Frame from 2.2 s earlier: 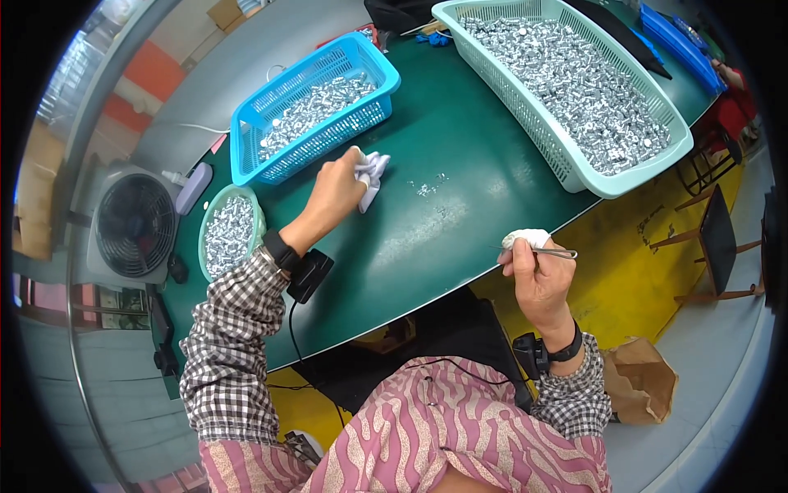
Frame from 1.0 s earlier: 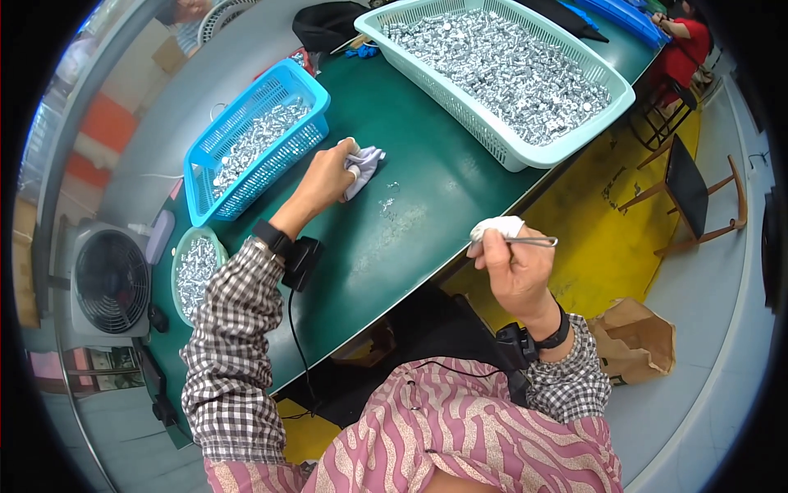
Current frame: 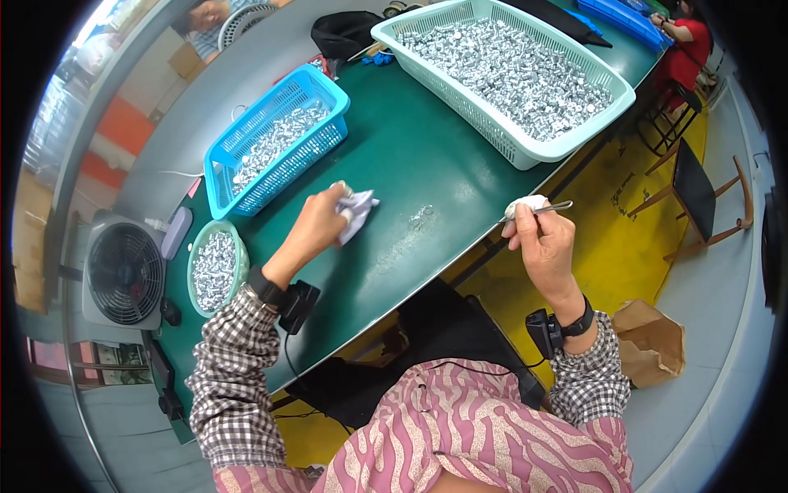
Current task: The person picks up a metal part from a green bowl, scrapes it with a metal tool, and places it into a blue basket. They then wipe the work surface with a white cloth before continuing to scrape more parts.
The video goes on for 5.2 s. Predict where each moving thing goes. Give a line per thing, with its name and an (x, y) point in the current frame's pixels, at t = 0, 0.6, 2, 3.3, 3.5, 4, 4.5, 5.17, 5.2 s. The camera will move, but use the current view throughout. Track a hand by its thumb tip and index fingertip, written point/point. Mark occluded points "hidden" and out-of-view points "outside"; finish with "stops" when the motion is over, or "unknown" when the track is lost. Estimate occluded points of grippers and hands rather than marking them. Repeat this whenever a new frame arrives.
white cloth: (357, 212) (422, 203) (558, 267) (571, 249) (565, 256) (561, 263) (565, 268) (571, 280) (572, 280)
thin metal scraping tool: (537, 212) (564, 215) (639, 247) (600, 238) (592, 240) (581, 248) (585, 248) (593, 235) (596, 236)
left hand: (348, 214)/(356, 200) (408, 215)/(409, 207) (552, 261)/(556, 257) (558, 271)/(560, 272) (555, 272)/(557, 274) (549, 278)/(556, 275) (552, 282)/(556, 279) (551, 293)/(557, 289) (551, 292)/(556, 287)
right hand: (517, 208)/(509, 217) (552, 210)/(543, 216) (628, 234)/(619, 230) (592, 236)/(590, 223) (582, 240)/(580, 225) (567, 248)/(564, 241) (572, 244)/(565, 239) (578, 230)/(573, 222) (583, 228)/(578, 219)

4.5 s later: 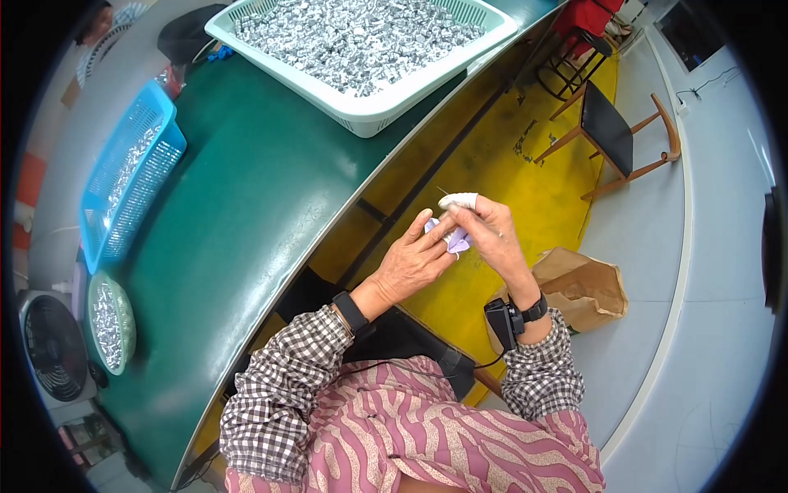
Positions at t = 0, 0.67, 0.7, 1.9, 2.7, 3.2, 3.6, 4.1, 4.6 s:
white cloth: (454, 239) (465, 251) (466, 251) (153, 316) (226, 144) (317, 167) (485, 198) (421, 221) (160, 302)
thin metal scraping tool: (473, 213) (482, 195) (487, 196) (439, 191) (484, 189) (487, 191) (537, 192) (536, 200) (434, 189)
left hand: (442, 258)/(445, 254) (444, 270)/(450, 265) (443, 269)/(449, 263) (167, 338)/(150, 311) (233, 153)/(227, 133) (305, 195)/(313, 155) (458, 199)/(475, 179) (377, 242)/(395, 213) (160, 318)/(160, 298)
right hand: (454, 211)/(445, 207) (461, 194)/(455, 185) (467, 190)/(461, 179) (425, 187)/(414, 175) (473, 185)/(464, 176) (479, 186)/(468, 174) (526, 184)/(516, 168) (521, 191)/(508, 168) (421, 186)/(401, 164)

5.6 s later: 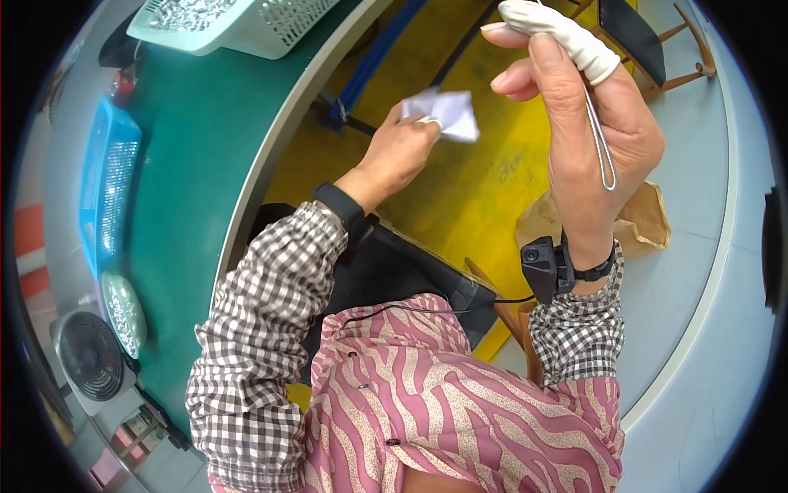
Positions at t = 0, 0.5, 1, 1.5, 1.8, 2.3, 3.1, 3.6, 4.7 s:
white cloth: (446, 116) (445, 160) (383, 150) (359, 170) (119, 236) (83, 322) (102, 287) stops
thin metal scraping tool: (586, 99) (583, 106) (563, 111) (460, 99) (248, 154) (100, 253) (98, 250) (97, 238) (122, 229)
left hand: (423, 141)/(440, 125) (418, 143)/(431, 126) (366, 147)/(378, 141) (331, 162)/(343, 159) (103, 243)/(118, 213) (79, 340)/(80, 329) (127, 289)/(125, 272) (119, 297)/(114, 287) (137, 247)/(139, 231)
right hand: (551, 47)/(526, 9) (552, 48)/(534, 21) (524, 71)/(505, 47) (432, 92)/(400, 65) (231, 153)/(204, 140) (100, 251)/(96, 245) (99, 262)/(103, 261) (89, 246)/(105, 246) (116, 241)/(121, 238)

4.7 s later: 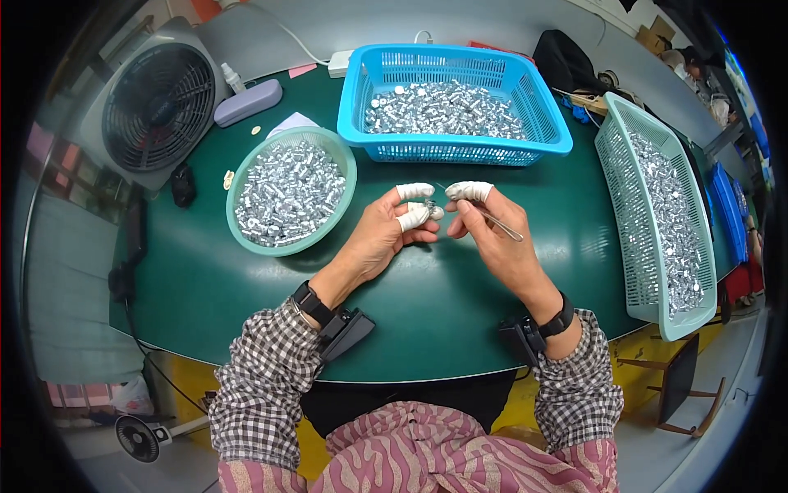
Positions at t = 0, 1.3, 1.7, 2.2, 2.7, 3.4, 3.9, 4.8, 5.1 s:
thin metal scraping tool: (483, 213) (476, 216) (466, 218) (462, 214) (463, 211) (480, 221) (466, 228) (538, 193) (501, 208)
small silver metal part: hidden hidden hidden hidden hidden hidden hidden (445, 231) (425, 211)
left hand: (425, 212)/(429, 196) (437, 218)/(440, 204) (440, 222)/(443, 211) (441, 222)/(446, 212) (442, 221)/(443, 211) (412, 201)/(428, 201) (421, 206)/(434, 212) (443, 229)/(444, 238) (417, 203)/(430, 209)
right hand: (461, 204)/(450, 198) (459, 213)/(453, 210) (456, 216)/(454, 209) (453, 215)/(455, 212) (450, 212)/(451, 207) (460, 214)/(453, 205) (448, 224)/(442, 216) (497, 187)/(486, 190) (475, 205)/(462, 211)

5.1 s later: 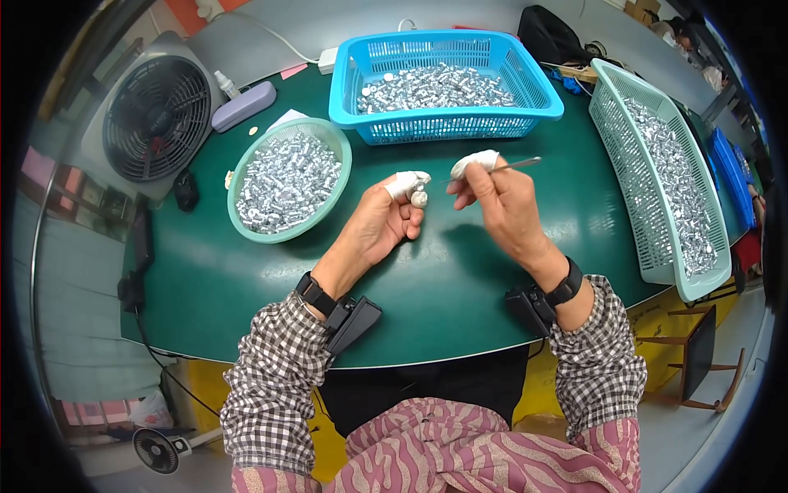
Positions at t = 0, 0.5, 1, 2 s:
thin metal scraping tool: (495, 170) (465, 196) (485, 160) (510, 139)
left hand: (412, 178)/(426, 184) (419, 179)/(433, 188) (422, 179)/(430, 182) (444, 167)/(431, 147)
right hand: (468, 170)/(457, 179) (446, 194)/(441, 189) (460, 170)/(452, 176) (495, 135)/(481, 144)

